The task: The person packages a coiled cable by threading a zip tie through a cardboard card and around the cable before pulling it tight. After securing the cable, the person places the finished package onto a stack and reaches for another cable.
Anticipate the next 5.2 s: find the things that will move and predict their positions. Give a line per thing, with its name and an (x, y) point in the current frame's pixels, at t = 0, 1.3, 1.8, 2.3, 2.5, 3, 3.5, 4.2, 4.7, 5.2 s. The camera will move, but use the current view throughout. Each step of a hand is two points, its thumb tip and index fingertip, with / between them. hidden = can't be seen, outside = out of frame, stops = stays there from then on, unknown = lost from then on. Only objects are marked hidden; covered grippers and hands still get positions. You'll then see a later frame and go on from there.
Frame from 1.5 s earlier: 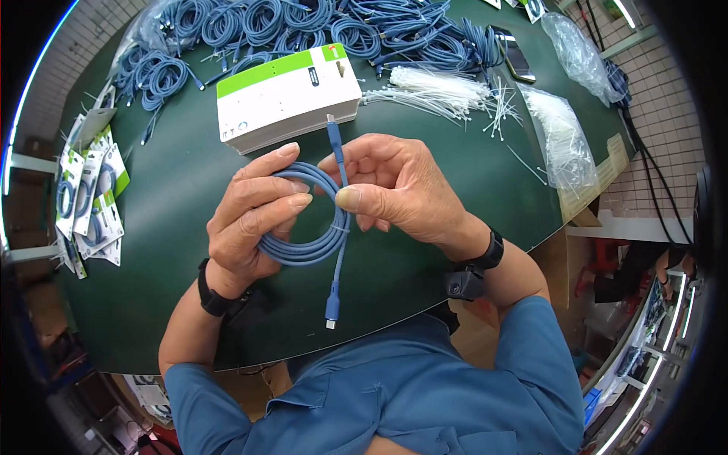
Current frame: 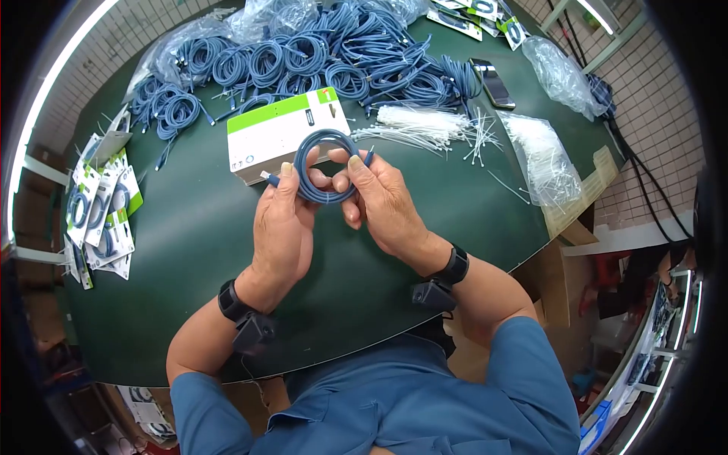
coiled blue USB cable: (326, 166) (316, 212) (320, 201) (316, 208) (315, 220) (316, 224) (311, 211) (326, 165) (323, 178) (318, 177)
left hand: (284, 168)/(314, 154) (308, 177)/(323, 177) (319, 186)/(318, 164) (297, 180)/(312, 174) (317, 193)/(320, 191) (311, 219)/(311, 201) (310, 207)/(307, 174) (364, 217)/(366, 150) (351, 217)/(355, 201) (336, 224)/(341, 212)
right hand: (355, 157)/(333, 157) (332, 174)/(317, 190) (327, 190)/(338, 210) (325, 193)/(334, 219) (316, 213)/(330, 235) (318, 225)/(331, 239) (323, 208)/(331, 224) (344, 164)/(339, 171) (350, 171)/(339, 140) (342, 205)/(330, 170)

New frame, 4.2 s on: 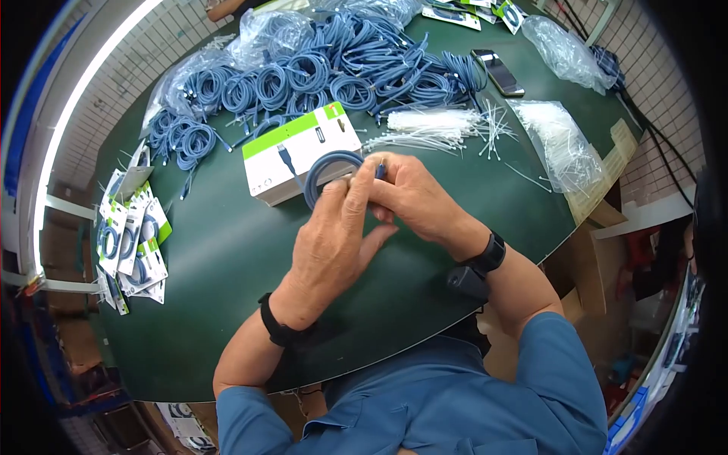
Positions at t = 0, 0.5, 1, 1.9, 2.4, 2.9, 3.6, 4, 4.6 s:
coiled blue USB cable: (337, 181) (335, 195) (326, 196) (362, 182) (381, 126) (382, 108) (344, 194) (346, 184) (326, 217)
green and white packaging card: (301, 148) (301, 148) (301, 148) (301, 148) (301, 142) (294, 129) (346, 230) (337, 233) (340, 235)
left hand: (382, 227)/(372, 162) (366, 229)/(366, 215) (350, 238)/(351, 228) (356, 232)/(369, 212) (310, 186)/(296, 117) (284, 162)/(280, 140) (333, 243)/(327, 239) (332, 279)/(331, 262) (328, 259)/(338, 244)
right hand: (354, 179)/(351, 185) (358, 185)/(347, 155) (354, 219)/(336, 189) (390, 219)/(382, 200) (387, 162)/(389, 146) (391, 149)/(389, 135) (351, 223)/(350, 209) (350, 216)/(353, 200) (349, 249)/(344, 240)

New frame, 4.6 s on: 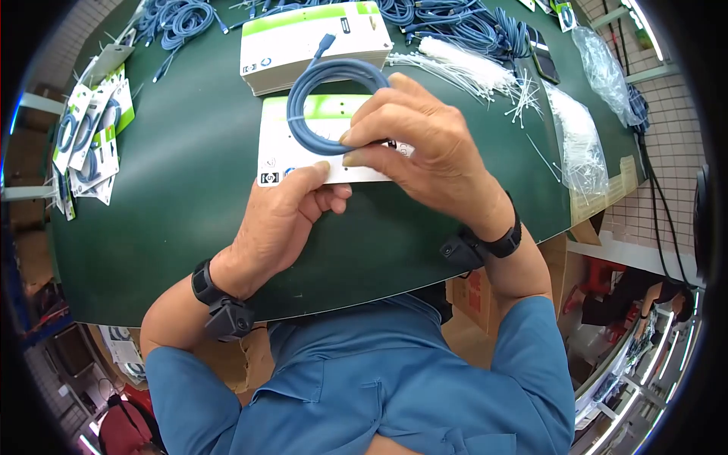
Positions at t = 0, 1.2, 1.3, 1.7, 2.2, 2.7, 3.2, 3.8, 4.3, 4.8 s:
coiled blue USB cable: (339, 107) (317, 146) (318, 145) (317, 140) (310, 138) (308, 135) (302, 133) (289, 133) (301, 130) (329, 139)
green and white packaging card: (341, 140) (321, 165) (320, 165) (321, 149) (325, 143) (322, 137) (324, 140) (319, 141) (328, 138) (343, 126)
left hand: (320, 166)/(336, 150) (309, 143)/(316, 138) (310, 144)/(316, 138) (305, 147)/(305, 131) (302, 137)/(301, 131) (300, 132)/(296, 127) (301, 131)/(294, 123) (286, 129)/(282, 118) (296, 127)/(286, 113) (316, 127)/(309, 115)
right hand: (355, 157)/(355, 141) (332, 195)/(321, 168) (331, 195)/(320, 169) (332, 184)/(327, 169) (442, 69)/(449, 61) (427, 82)/(440, 76) (410, 90)/(430, 84) (430, 87)/(439, 82) (432, 82)/(434, 79) (446, 72)/(445, 69)

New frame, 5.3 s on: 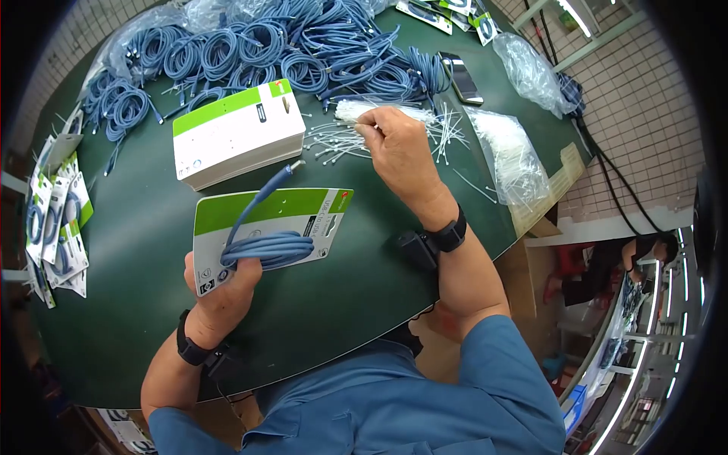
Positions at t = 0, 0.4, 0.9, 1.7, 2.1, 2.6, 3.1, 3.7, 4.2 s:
coiled blue USB cable: (267, 248) (326, 314) (383, 342) (393, 354) (399, 360) (399, 359) (402, 344) (194, 155) (213, 111)
green and white packaging card: (273, 232) (304, 286) (331, 316) (333, 324) (335, 327) (333, 327) (336, 320) (220, 145) (234, 104)
white zip tie: (373, 129) (342, 163) (369, 220) (329, 262) (328, 258) (319, 289) (321, 279) (232, 228) (259, 185)
left hand: (251, 253)/(244, 242) (284, 294)/(286, 274) (307, 323)/(324, 305) unknown
right hand: (359, 130)/(363, 126) (340, 169)/(340, 162) (347, 231)/(342, 217) (314, 276)/(313, 265) (317, 273)/(314, 259) (321, 293)/(314, 286) (325, 293)/(318, 283) (311, 216)/(310, 217) (274, 177)/(256, 177)

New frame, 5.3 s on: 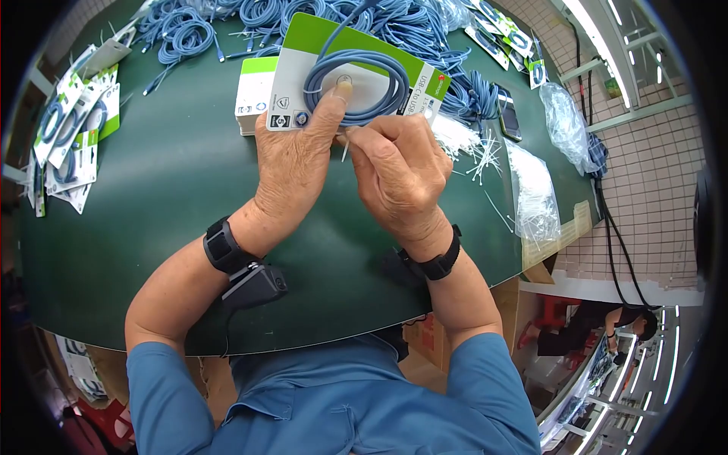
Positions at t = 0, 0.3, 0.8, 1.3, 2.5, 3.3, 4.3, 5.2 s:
coiled blue USB cable: (356, 88) (359, 91) (368, 97) (373, 96) (369, 89) (368, 90) (376, 106) (379, 102)
green and white packaging card: (358, 82) (361, 89) (362, 93) (366, 92) (365, 84) (364, 85) (368, 97) (367, 87)
white zip tie: (347, 142) (344, 138) (352, 147) (364, 145) (348, 169) (377, 160) (367, 145) (375, 153)
left hand: (345, 91)/(343, 84) (347, 93)/(346, 92) (350, 102)/(344, 96) (358, 99)/(348, 85) (355, 96)/(348, 80) (350, 95)/(339, 72) (363, 113)/(362, 104) (363, 107)/(363, 99)
right hand: (354, 139)/(358, 134) (357, 136)/(361, 128) (361, 146)/(366, 140) (371, 136)/(377, 133) (342, 176)/(348, 170) (368, 154)/(388, 151) (380, 139)/(371, 129) (386, 140)/(388, 135)

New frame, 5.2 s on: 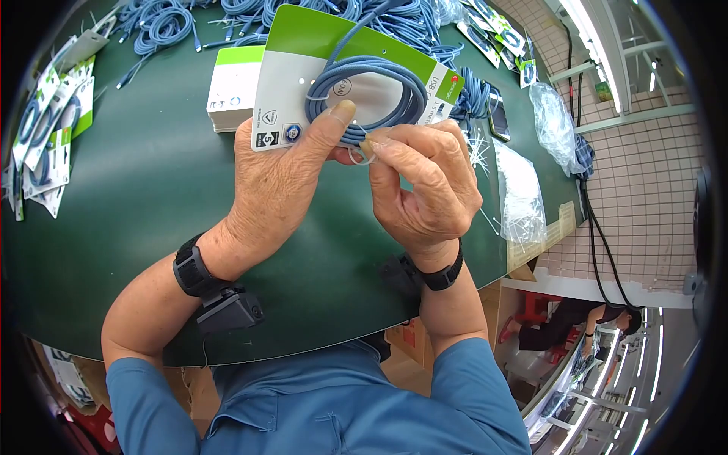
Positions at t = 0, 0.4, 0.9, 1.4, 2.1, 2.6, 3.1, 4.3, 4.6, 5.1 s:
coiled blue USB cable: (366, 100) (375, 111) (365, 104) (367, 96) (402, 141) (408, 157) (377, 183) (342, 144) (308, 183) (318, 187)
green and white packaging card: (354, 83) (360, 93) (355, 89) (357, 81) (409, 135) (412, 144) (386, 172) (353, 138) (330, 173) (326, 185)
white zip tie: (361, 159) (364, 156) (353, 153) (353, 143) (359, 176) (371, 178) hidden (339, 170) (313, 205) (309, 204)
left hand: (348, 106)/(349, 96) (355, 125)/(357, 111) (348, 119)/(349, 104) (349, 112)/(350, 97) (382, 145)/(380, 100) (392, 157)/(388, 121) (369, 174)/(370, 157) (283, 135)/(233, 67) (284, 167)/(290, 94) (281, 177)/(313, 134)
right hand: (372, 143)/(376, 140) (379, 135)/(382, 130) (363, 143)/(363, 136) (373, 134)/(375, 124) (403, 181)/(401, 140) (419, 185)/(400, 144) (399, 117)/(396, 129) (412, 127)/(404, 115) (363, 148)/(358, 132) (336, 169)/(342, 150)

